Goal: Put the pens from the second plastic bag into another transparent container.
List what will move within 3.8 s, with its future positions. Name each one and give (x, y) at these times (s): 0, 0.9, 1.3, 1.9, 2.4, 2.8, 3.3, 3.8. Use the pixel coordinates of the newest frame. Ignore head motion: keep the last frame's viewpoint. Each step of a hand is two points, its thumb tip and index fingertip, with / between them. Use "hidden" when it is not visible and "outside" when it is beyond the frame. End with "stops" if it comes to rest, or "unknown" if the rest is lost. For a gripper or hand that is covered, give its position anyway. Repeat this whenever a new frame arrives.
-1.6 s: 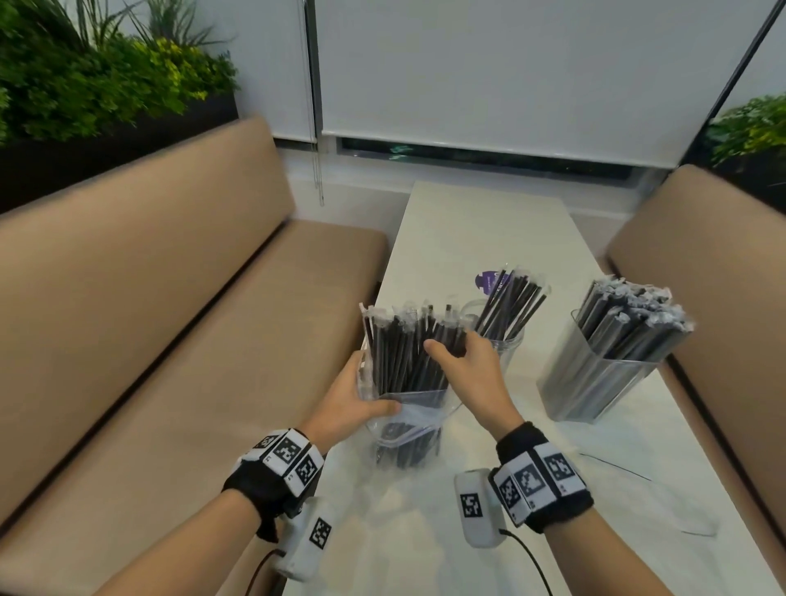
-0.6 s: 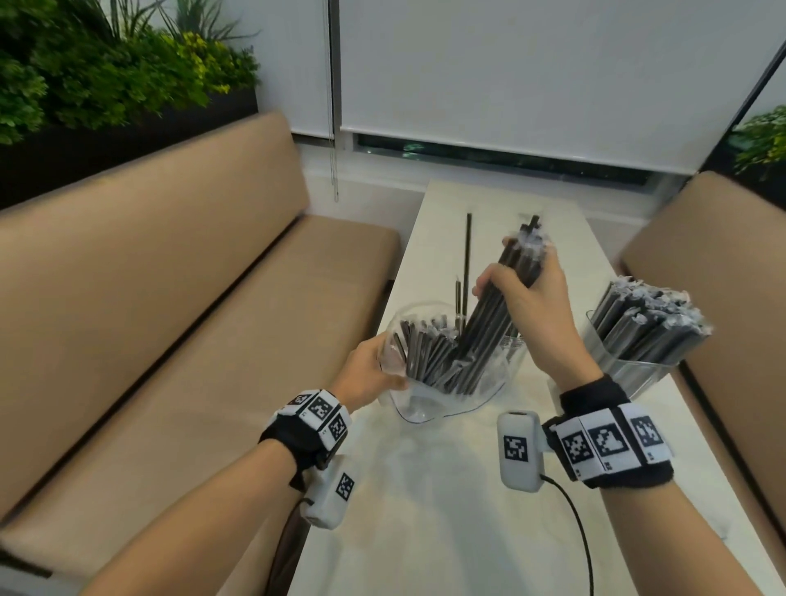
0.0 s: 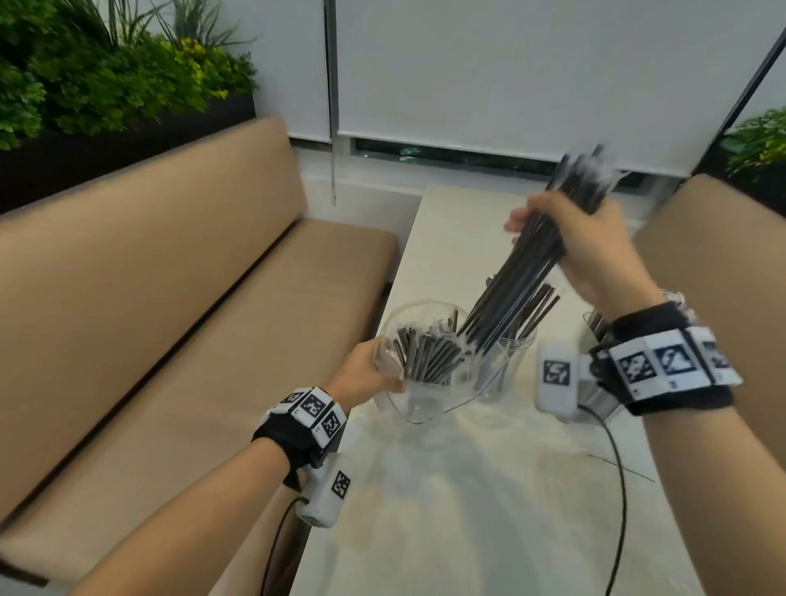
clear plastic zip bag: (436, 372) (429, 376) (419, 364) (421, 378) (446, 379) (456, 361) (453, 348) (459, 351)
bunch of wrapped black pens: (534, 254) (519, 302) (519, 302) (519, 302) (519, 302) (519, 302) (519, 302) hidden
bunch of wrapped black pens: (429, 356) (426, 362) (418, 348) (447, 344) (490, 319) (488, 328) (462, 335) (510, 316)
left hand: (416, 391)/(403, 358) (401, 389)/(403, 361) (400, 379)/(396, 359) (380, 382)/(399, 367) (414, 376)/(411, 362) (415, 359)/(421, 349) (429, 357)/(443, 337) (423, 348)/(426, 345)
right hand: (532, 198)/(531, 202) (535, 253)/(553, 218) (526, 301)/(512, 274) (434, 322)/(443, 308) (494, 260)/(491, 262) (488, 276)/(481, 282) (429, 332)/(445, 297) (496, 277)/(496, 277)

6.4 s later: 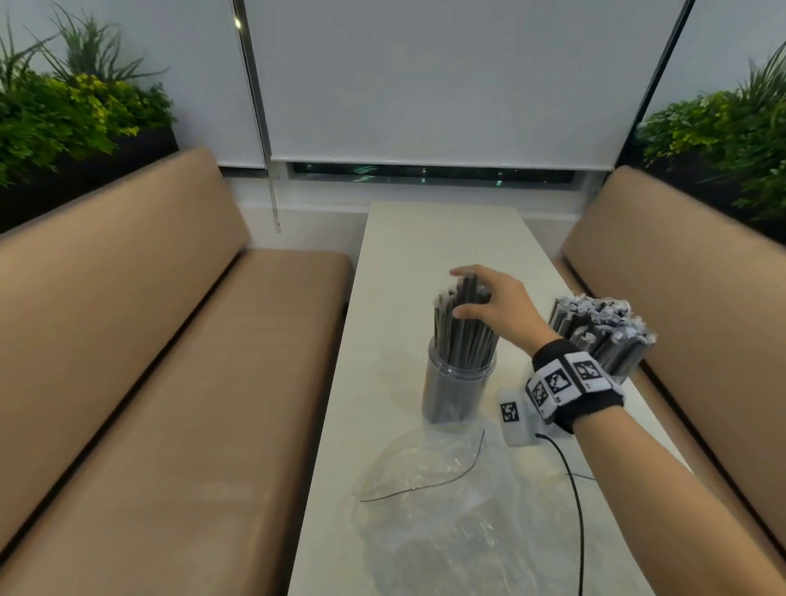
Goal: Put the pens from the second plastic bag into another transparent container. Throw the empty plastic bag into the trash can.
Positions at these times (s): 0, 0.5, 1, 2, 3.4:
clear plastic zip bag: (442, 516) (442, 516) (442, 516) (539, 448) (435, 498)
clear plastic zip bag: (583, 504) (583, 504) (583, 504) (745, 479) (472, 500)

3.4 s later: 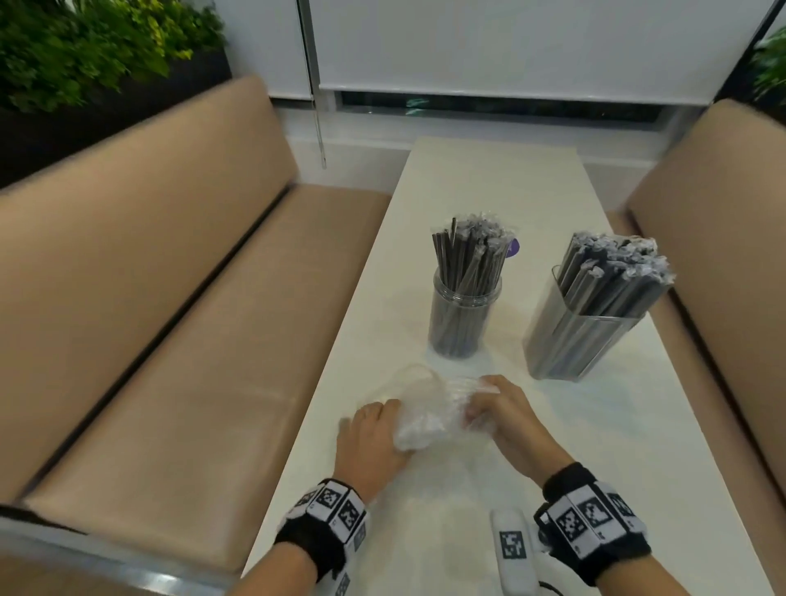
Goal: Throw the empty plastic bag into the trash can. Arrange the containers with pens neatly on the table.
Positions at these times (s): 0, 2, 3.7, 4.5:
round transparent container: (462, 317) (462, 317) (462, 317) (475, 293)
square transparent container of pens: (580, 328) (580, 328) (580, 328) (562, 291)

